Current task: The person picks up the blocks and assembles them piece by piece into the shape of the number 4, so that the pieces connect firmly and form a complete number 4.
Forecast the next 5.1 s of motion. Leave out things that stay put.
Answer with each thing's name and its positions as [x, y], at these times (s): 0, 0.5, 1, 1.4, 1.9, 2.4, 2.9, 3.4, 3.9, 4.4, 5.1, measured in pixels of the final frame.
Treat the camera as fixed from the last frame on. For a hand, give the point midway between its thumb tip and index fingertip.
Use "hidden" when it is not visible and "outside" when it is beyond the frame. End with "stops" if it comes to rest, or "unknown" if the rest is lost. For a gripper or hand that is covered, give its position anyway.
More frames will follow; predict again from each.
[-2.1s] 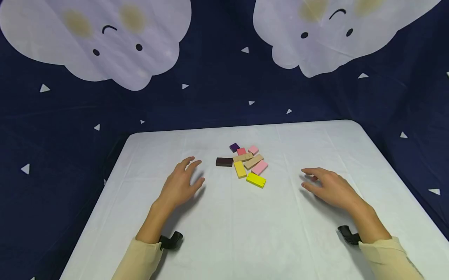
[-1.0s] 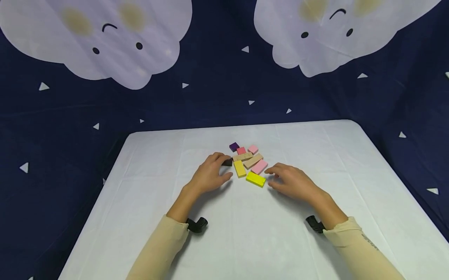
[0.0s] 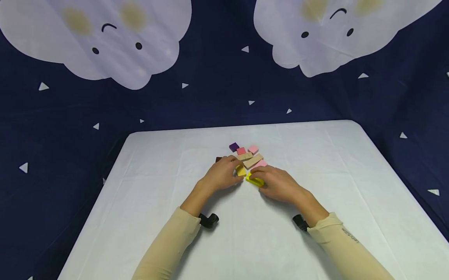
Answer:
pale yellow rectangular block: [241, 170] [242, 170] [240, 171] [239, 172] [237, 174] [240, 184] [244, 194] [249, 203] [250, 213] [251, 217] [251, 217]
left hand: [243, 171] [243, 171] [242, 172] [241, 172] [239, 175] [242, 185] [247, 195] [251, 206] [252, 215] [254, 219] [255, 220]

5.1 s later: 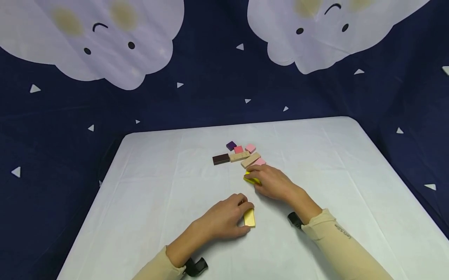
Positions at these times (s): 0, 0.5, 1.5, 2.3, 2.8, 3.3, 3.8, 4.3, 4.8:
left hand: [252, 219] [254, 216] [245, 198] [239, 175] [238, 165] [233, 150] [232, 145] stops

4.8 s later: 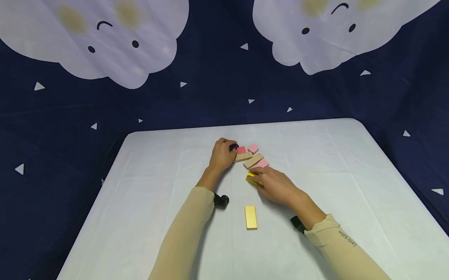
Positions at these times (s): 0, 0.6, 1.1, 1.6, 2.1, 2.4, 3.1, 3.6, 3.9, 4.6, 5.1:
bright yellow rectangular block: [255, 179] [254, 179] [253, 180] [252, 181] [250, 184] [249, 187] [248, 194] stops
right hand: [253, 183] [252, 183] [252, 182] [250, 181] [249, 184] [246, 187] [241, 192] [242, 192] [243, 192] [243, 193] [246, 194]

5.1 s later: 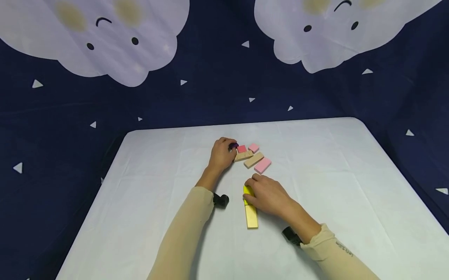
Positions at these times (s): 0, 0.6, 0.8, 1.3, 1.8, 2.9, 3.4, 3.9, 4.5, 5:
small purple square block: [234, 145] [233, 145] [234, 146] [233, 146] [233, 146] [233, 144] [234, 142] [239, 151] [244, 164] [246, 176]
left hand: [236, 145] [235, 145] [235, 145] [235, 145] [235, 145] [235, 143] [235, 143] [239, 152] [245, 165] [248, 176]
right hand: [247, 193] [246, 201] [249, 207] stops

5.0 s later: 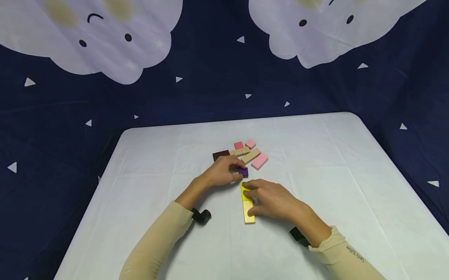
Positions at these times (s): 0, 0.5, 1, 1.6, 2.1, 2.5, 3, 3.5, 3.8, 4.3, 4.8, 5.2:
left hand: [244, 173] [243, 176] [244, 177] [245, 177] [245, 178] [245, 178] [237, 165] [226, 156] [225, 157] [223, 156] [224, 159] [226, 164]

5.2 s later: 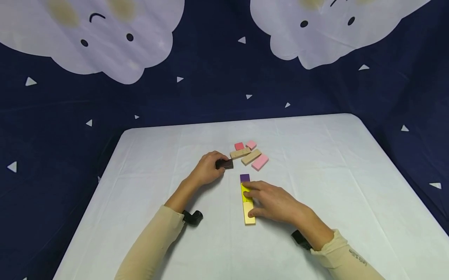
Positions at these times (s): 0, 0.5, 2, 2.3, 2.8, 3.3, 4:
dark brown rectangular block: [224, 164] [227, 171] [233, 179] hidden hidden hidden [231, 176]
left hand: [227, 165] [229, 171] [239, 181] [244, 187] [244, 188] [247, 191] [247, 191]

